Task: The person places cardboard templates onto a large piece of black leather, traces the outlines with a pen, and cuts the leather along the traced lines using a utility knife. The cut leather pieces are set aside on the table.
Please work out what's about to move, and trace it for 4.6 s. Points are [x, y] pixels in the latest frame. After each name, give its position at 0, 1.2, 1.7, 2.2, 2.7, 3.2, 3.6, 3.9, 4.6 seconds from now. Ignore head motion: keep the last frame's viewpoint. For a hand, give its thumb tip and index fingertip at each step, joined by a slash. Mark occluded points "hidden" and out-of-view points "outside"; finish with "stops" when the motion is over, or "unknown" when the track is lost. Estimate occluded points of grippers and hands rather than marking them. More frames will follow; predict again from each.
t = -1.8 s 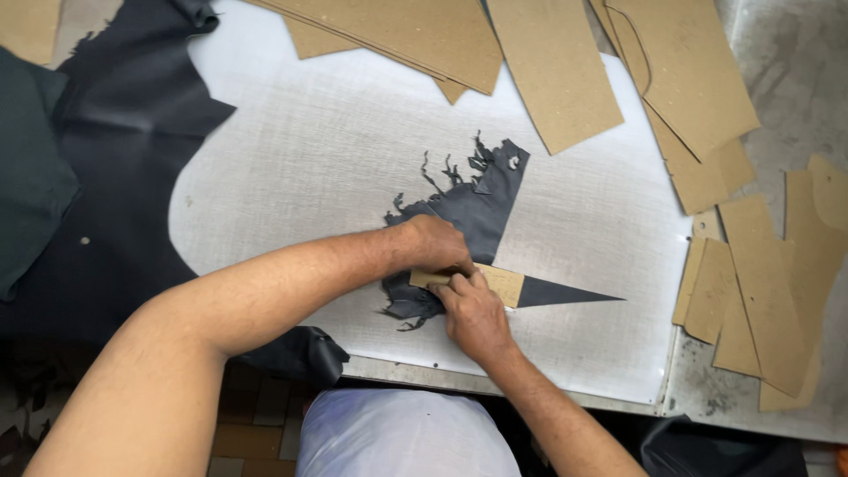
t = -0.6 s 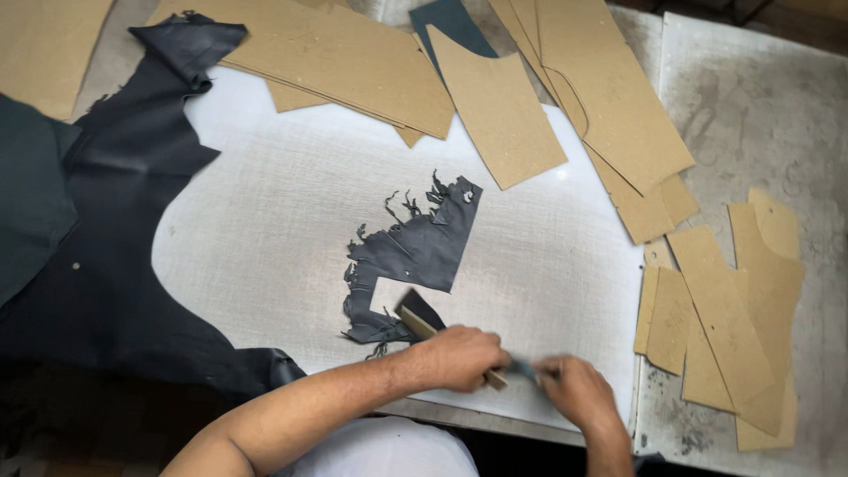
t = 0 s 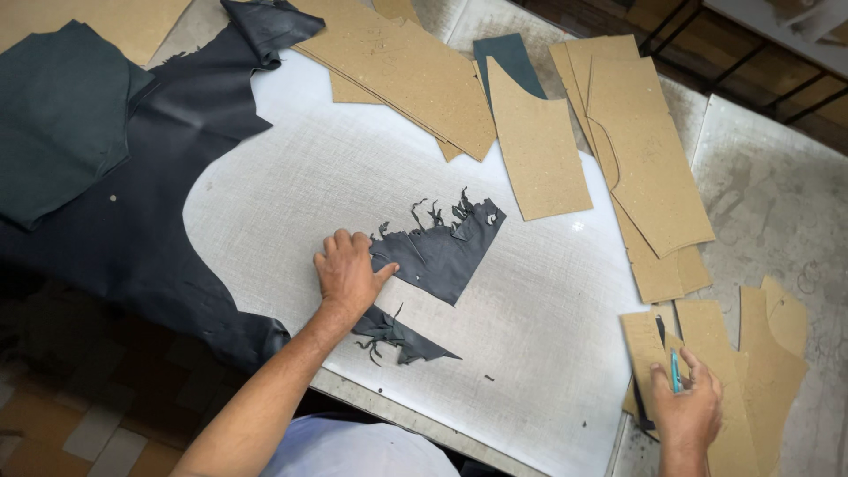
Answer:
teal utility knife: [676, 372] [468, 343] [425, 342] [380, 341] [335, 340] [322, 321] [508, 318] [593, 375] [538, 329]
small ragged black leather remnant: [417, 262] [379, 300] hidden hidden hidden hidden hidden hidden hidden
large black leather hide: [146, 192] [146, 192] [142, 192] [155, 161] [290, 242] [293, 199] [322, 174] [372, 193] [364, 200]
left hand: [396, 270]/[370, 246] [331, 312]/[347, 292] [227, 155]/[214, 116] [272, 58]/[273, 47] [403, 145]/[399, 90] [358, 70]/[353, 65] [371, 77]/[371, 31] [302, 186]/[295, 137] [252, 212]/[247, 207]
right hand: [646, 361]/[668, 347] [443, 342]/[455, 344] unknown

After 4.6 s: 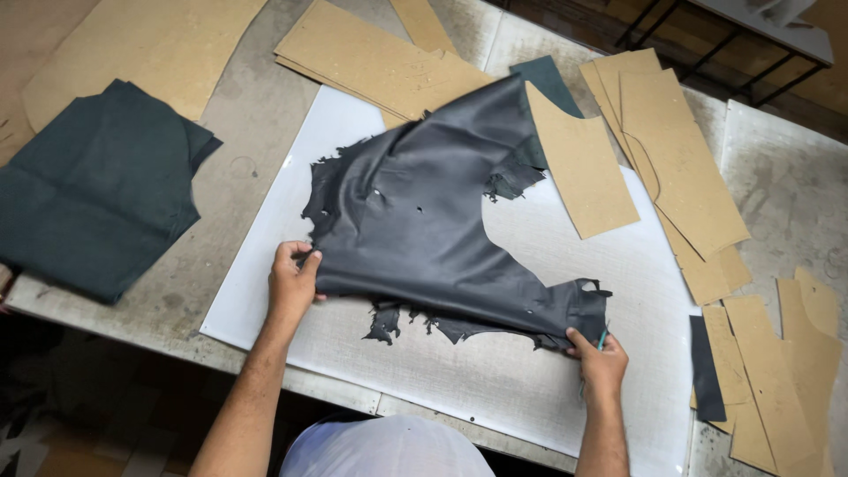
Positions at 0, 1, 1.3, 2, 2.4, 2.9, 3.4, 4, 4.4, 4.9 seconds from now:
teal utility knife: [603, 341] [583, 306] [530, 204] [681, 344] [653, 423] [633, 380] [635, 377] [654, 411] [645, 392] [647, 401]
large black leather hide: [424, 232] [381, 273] [346, 317] [376, 234] [377, 240] [359, 275] [376, 300] [359, 292] [365, 284] [371, 284]
left hand: [320, 256]/[310, 250] [314, 359]/[305, 346] [144, 359]/[167, 336] [220, 250]/[210, 252] [261, 259]/[222, 246] [198, 262]/[153, 251] [378, 286]/[383, 253] [570, 432]/[590, 357] [571, 359]/[586, 322] [562, 383]/[580, 342]
right hand: [568, 328]/[579, 331] [567, 280]/[564, 276] [501, 201]/[526, 179] [678, 316]/[711, 305] [654, 385]/[654, 378] [608, 370]/[613, 371] [621, 363]/[626, 368] [650, 375]/[646, 370] [623, 371]/[623, 376] [630, 383]/[629, 386]

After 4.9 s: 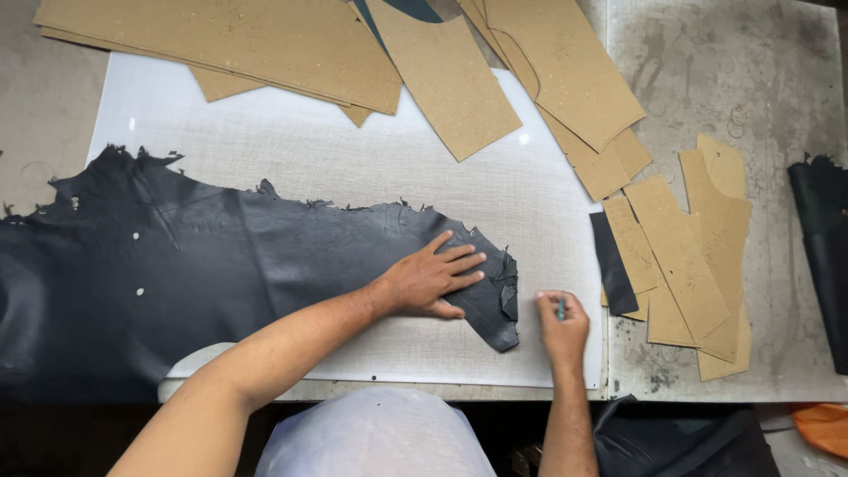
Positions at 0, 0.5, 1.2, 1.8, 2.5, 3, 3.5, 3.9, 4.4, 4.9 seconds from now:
teal utility knife: [560, 309] [537, 306] [519, 291] [547, 287] [564, 291] [564, 293] [565, 296] [566, 297] [541, 284] [562, 288]
large black leather hide: [232, 265] [236, 267] [238, 275] [239, 272] [235, 274] [251, 271] [238, 265] [256, 270] [217, 284] [241, 287]
left hand: [466, 314]/[481, 268] [474, 321]/[479, 283] [471, 292]/[441, 223] [469, 311]/[441, 229] [517, 387]/[524, 298] [183, 268]/[136, 228] [51, 217]/[11, 194] [80, 208]/[50, 196] [25, 258]/outside [414, 321]/[418, 256]
right hand: [541, 295]/[543, 298] [517, 295]/[523, 296] [501, 290]/[526, 278] [538, 276]/[544, 283] [545, 281]/[557, 272] [570, 277]/[575, 270] [541, 276]/[560, 273] [531, 290]/[555, 288] [514, 280]/[533, 270] [523, 277]/[541, 266]

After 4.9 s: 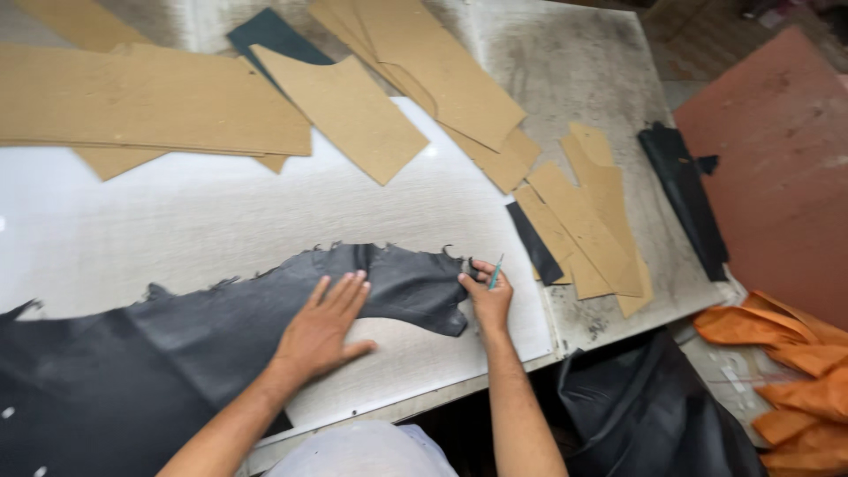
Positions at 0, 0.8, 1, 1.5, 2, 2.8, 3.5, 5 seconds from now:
teal utility knife: [496, 276] [623, 272] [645, 294] [514, 326] [480, 285] [480, 325] [455, 253] [475, 310]
large black leather hide: [186, 364] [175, 363] [166, 373] [122, 392] [130, 389] [148, 366] [164, 372] [88, 386]
long rectangular cardboard template: [583, 228] [578, 220] [601, 221] [405, 304] [369, 299] [364, 292] stops
left hand: [375, 344]/[363, 281] [442, 308]/[442, 269] [331, 328]/[324, 287] [264, 340]/[249, 303] [299, 339]/[288, 304] [295, 330]/[287, 290] [419, 327]/[428, 296] [288, 333]/[279, 286]
right hand: [461, 275]/[473, 262] [598, 258]/[631, 258] [640, 264]/[639, 269] [495, 308]/[505, 290] [449, 285]/[458, 275] [456, 323]/[464, 332] [434, 265]/[448, 262] [456, 309]/[459, 297]

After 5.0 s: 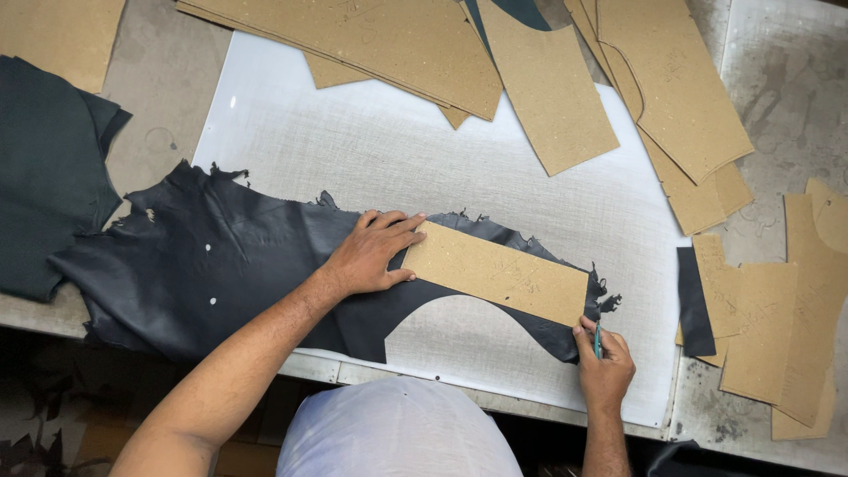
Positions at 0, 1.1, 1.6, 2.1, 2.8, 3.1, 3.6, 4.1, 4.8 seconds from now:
teal utility knife: [598, 342] [455, 230] [561, 263] [448, 289] [404, 299] [473, 318] [611, 347] [600, 300] [588, 321]
large black leather hide: [278, 265] [334, 280] stops
left hand: [412, 281]/[420, 235] [453, 333]/[442, 253] [450, 339]/[452, 261] [459, 243]/[465, 248] [487, 257]/[519, 275] [499, 262]/[519, 271] [479, 248]/[522, 273] [517, 282]/[542, 275] [503, 295]/[576, 281]
right hand: [577, 331]/[584, 320] [464, 237]/[456, 220] [566, 277]/[551, 258] [454, 300]/[459, 279] [400, 300]/[410, 280] [430, 305]/[417, 279] [617, 358]/[598, 340] [597, 309]/[604, 291] [579, 332]/[582, 322]

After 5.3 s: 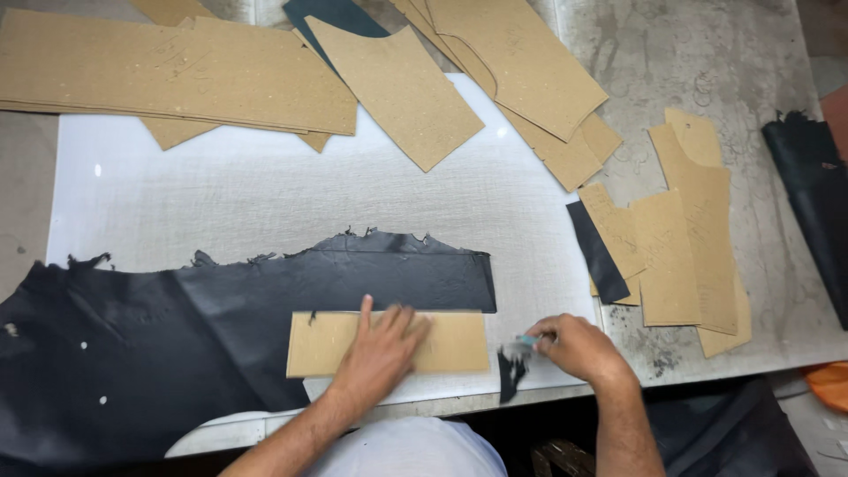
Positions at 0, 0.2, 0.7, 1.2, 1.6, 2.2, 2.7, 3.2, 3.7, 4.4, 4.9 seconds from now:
teal utility knife: [526, 342] [531, 274] [570, 368] [714, 247] [564, 200] [327, 310] [445, 277] [512, 290] [511, 289] [511, 292] [541, 315]
large black leather hide: [186, 331] [186, 331] [186, 331] [186, 331] [186, 331] [23, 409] outside [195, 287] [226, 295] [253, 307] [235, 291]
long rectangular cardboard template: [387, 343] [382, 394] [477, 331] [679, 189] [599, 138] stops
wide rectangular black leather piece: [395, 282] [395, 283] [501, 330] [667, 183] [612, 112] stops
left hand: [403, 361]/[427, 315] [414, 389]/[424, 378] [503, 417]/[499, 415] [408, 252]/[393, 243] [363, 341]/[365, 308] [28, 325]/outside [53, 193]/[28, 196] [155, 300]/[101, 283] [162, 400]/[142, 414] [334, 270]/[312, 220] [450, 256]/[451, 220]
right hand: [526, 341]/[527, 325] [493, 288]/[508, 267] [552, 383]/[527, 351] [690, 217]/[682, 199] [537, 193]/[536, 184] [298, 323]/[318, 328] [407, 282]/[424, 291] [485, 278]/[492, 278] [479, 283]/[487, 290] [491, 292]/[497, 293] [544, 296]/[539, 283]

